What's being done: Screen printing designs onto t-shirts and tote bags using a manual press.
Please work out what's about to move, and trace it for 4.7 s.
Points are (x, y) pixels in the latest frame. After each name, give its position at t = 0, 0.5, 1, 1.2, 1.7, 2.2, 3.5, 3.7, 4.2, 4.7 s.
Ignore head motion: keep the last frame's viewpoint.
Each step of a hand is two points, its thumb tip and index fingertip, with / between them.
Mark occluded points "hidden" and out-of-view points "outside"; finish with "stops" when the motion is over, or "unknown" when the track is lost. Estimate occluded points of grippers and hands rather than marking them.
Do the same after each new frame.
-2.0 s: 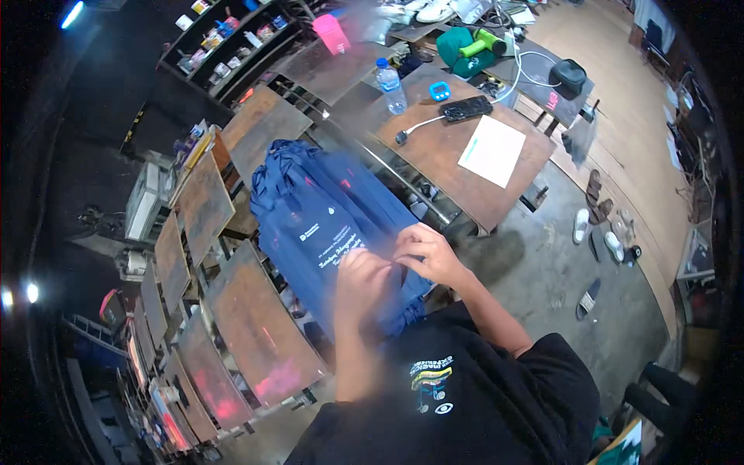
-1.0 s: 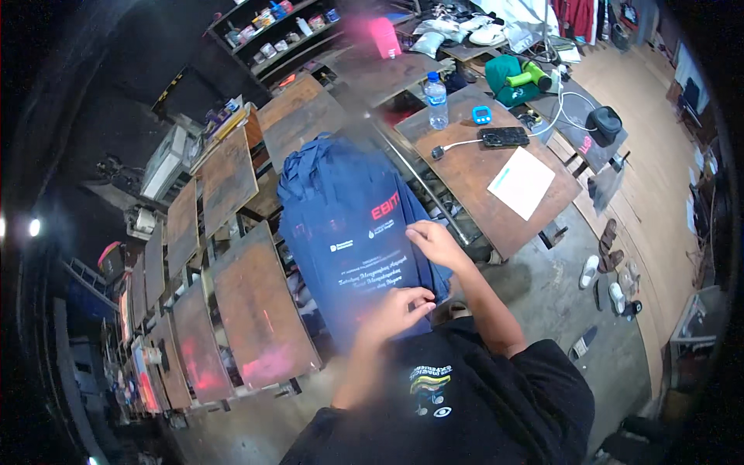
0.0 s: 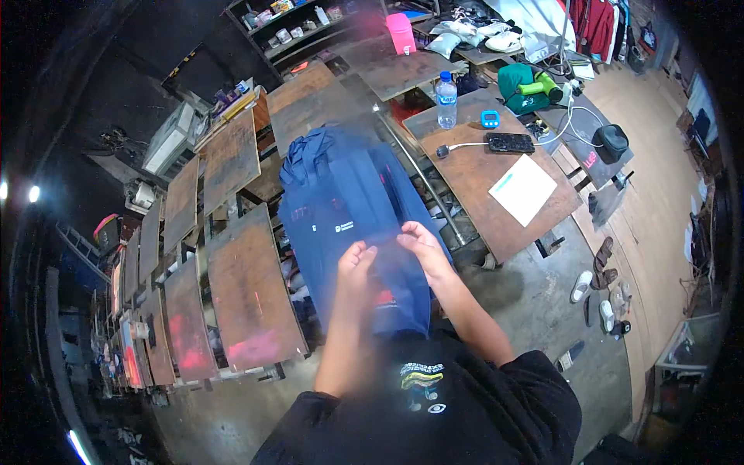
navy blue printed tote bag: (370, 250) (364, 244) (370, 244) (374, 244) (366, 244) (379, 234) (385, 234) (389, 235) (401, 231) (404, 225)
left hand: (378, 248)/(377, 247) (353, 242)/(354, 239) (382, 249)/(377, 249) (399, 256)/(396, 266) (369, 250)/(361, 260) (392, 258)/(381, 259) (349, 262)/(344, 255) (352, 255)/(349, 251) (394, 260)/(397, 257) (390, 260)/(384, 249)
right hand: (399, 239)/(402, 229) (383, 257)/(381, 251) (398, 237)/(395, 237) (402, 236)/(401, 236) (388, 263)/(402, 263) (426, 235)/(424, 228) (429, 229)/(431, 227) (432, 229)/(437, 221) (399, 245)/(408, 251) (406, 243)/(403, 239)

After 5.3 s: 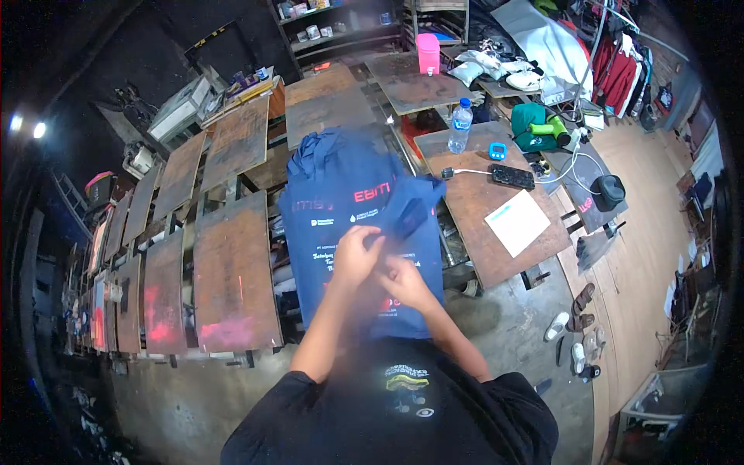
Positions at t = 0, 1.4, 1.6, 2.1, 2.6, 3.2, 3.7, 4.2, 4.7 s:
navy blue printed tote bag: (393, 227) (395, 235) (395, 235) (398, 235) (396, 240) (386, 240) (381, 243) (378, 242) (374, 235)
left hand: (381, 239)/(375, 230) (389, 252)/(383, 237) (392, 256)/(385, 241) (389, 253)/(384, 237) (396, 267)/(383, 230) (387, 241)/(380, 228) (373, 237)/(371, 229) (366, 233)/(355, 217) (363, 223)/(354, 206)
right hand: (377, 274)/(384, 272) (395, 255)/(396, 243) (395, 258)/(396, 246) (402, 253)/(414, 235) (404, 252)/(404, 237) (396, 263)/(393, 244) (392, 266)/(391, 245) (383, 273)/(378, 253) (382, 270)/(378, 253)

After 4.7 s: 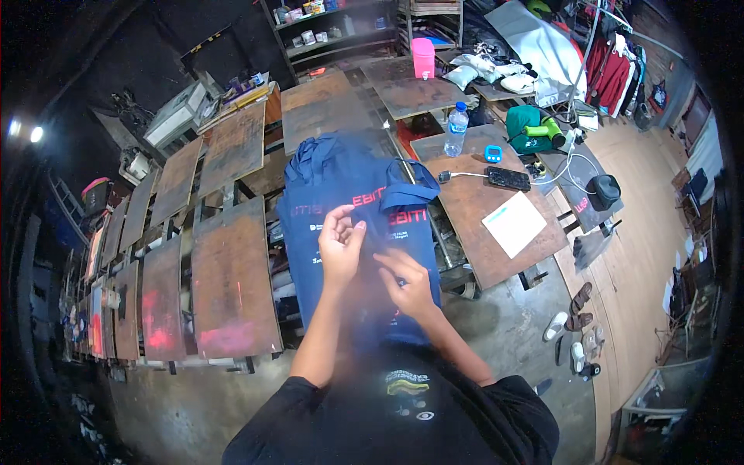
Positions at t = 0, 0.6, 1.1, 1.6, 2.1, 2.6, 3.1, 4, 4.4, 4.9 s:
navy blue printed tote bag: (374, 238) (401, 230) (426, 215) (411, 216) (416, 218) (422, 221) (422, 241) (335, 244) (315, 250) (299, 245)
left hand: (364, 226)/(354, 210) (403, 274)/(382, 233) (390, 289)/(383, 257) (382, 257)/(376, 244) (371, 253)/(370, 245) (384, 266)/(380, 259) (394, 311)/(395, 296) (337, 301)/(336, 293) (319, 303)/(319, 305) (314, 292)/(314, 286)
right hand: (382, 273)/(378, 256) (418, 219)/(419, 202) (443, 187)/(456, 167) (388, 246)/(412, 205) (383, 253)/(406, 208) (395, 257)/(401, 227) (427, 251)/(440, 220) (307, 265)/(307, 210) (310, 299)/(318, 276) (328, 290)/(334, 291)

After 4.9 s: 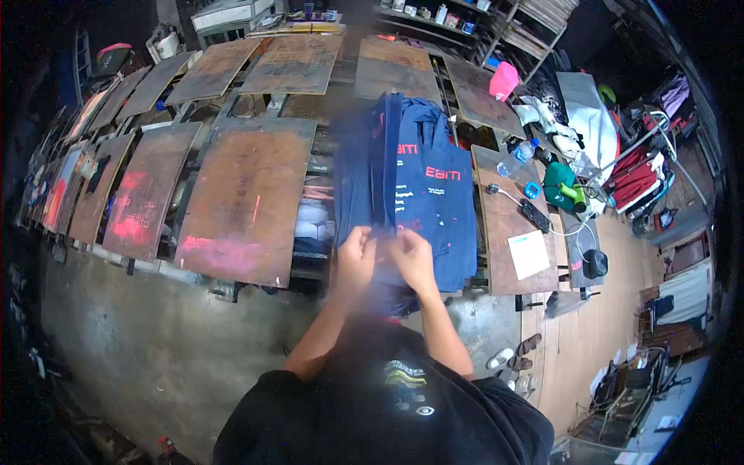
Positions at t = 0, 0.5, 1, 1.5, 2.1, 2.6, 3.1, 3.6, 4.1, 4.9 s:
navy blue printed tote bag: (379, 186) (397, 174) (377, 185) (357, 188) (357, 194) (347, 207) (344, 215) (347, 213) (395, 195) (420, 222)
left hand: (373, 239)/(374, 232) (394, 222)/(392, 210) (373, 235)/(369, 222) (354, 241)/(353, 228) (304, 223)/(310, 214) (291, 236)/(305, 236) (301, 248)/(304, 237) (315, 251)/(318, 237) (366, 206)/(372, 192) (406, 250)/(403, 236)
right hand: (391, 242)/(396, 245) (416, 221)/(420, 219) (387, 243)/(398, 230) (370, 246)/(386, 237) (382, 240)/(390, 231) (334, 270)/(337, 263) (381, 253)/(390, 246) (402, 254)/(407, 251) (443, 227)/(443, 231) (432, 269)/(444, 262)

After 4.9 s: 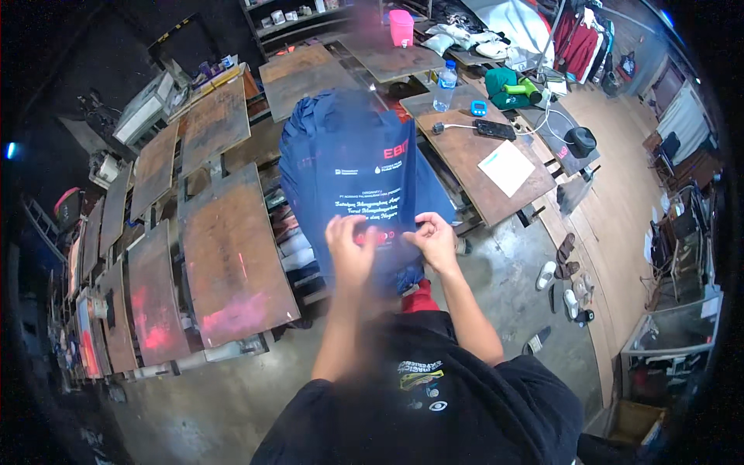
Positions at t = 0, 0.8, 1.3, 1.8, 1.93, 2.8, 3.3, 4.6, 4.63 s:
navy blue printed tote bag: (370, 200) (355, 190) (395, 200) (415, 230) (409, 236) (328, 380) (271, 416) (192, 382) (191, 384)
left hand: (370, 232)/(360, 221) (332, 231)/(335, 231) (427, 237)/(425, 238) (398, 271)/(387, 272) (381, 289)/(361, 294) (302, 433)/(287, 420) (250, 456)/(257, 456) (183, 419)/(181, 417) (183, 421)/(180, 418)
right hand: (406, 235)/(415, 222) (391, 236)/(391, 224) (429, 211)/(418, 202) (443, 219)/(434, 213) (446, 221)/(435, 213) (326, 328)/(303, 297) (272, 368)/(265, 368) (180, 330)/(171, 321) (179, 333)/(169, 324)

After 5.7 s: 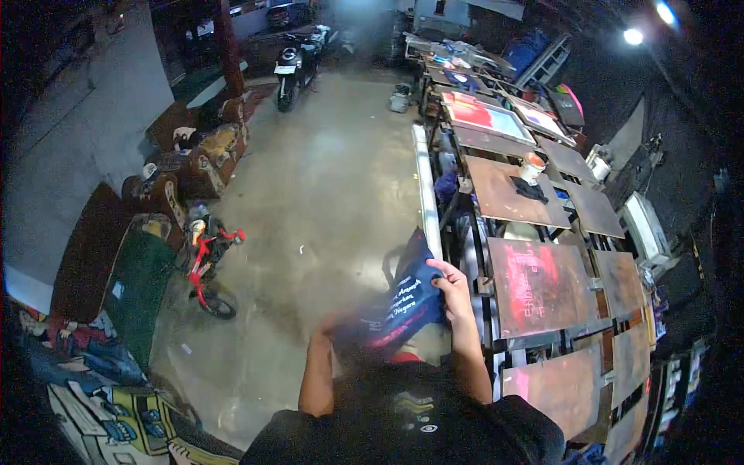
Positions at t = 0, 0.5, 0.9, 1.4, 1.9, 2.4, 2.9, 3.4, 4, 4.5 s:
navy blue printed tote bag: (398, 305) (405, 226) (461, 194) (498, 197) (511, 164) (503, 207) (504, 254) (508, 260) (499, 264) (521, 235)
left hand: (355, 308)/(362, 300) (359, 242)/(352, 219) (424, 185)/(417, 171) (480, 176)/(468, 147) (512, 184)/(530, 161) (504, 173)/(510, 160) (490, 221)/(487, 238) (498, 224)/(506, 221) (483, 234)/(484, 235) (512, 201)/(514, 200)
right hand: (432, 284)/(427, 262) (458, 251)/(457, 235) (500, 224)/(502, 211) (532, 228)/(538, 218) (518, 190)/(515, 194) (526, 224)/(522, 217) (534, 266)/(533, 258) (536, 291)/(532, 293) (506, 289)/(511, 294) (529, 271)/(532, 273)

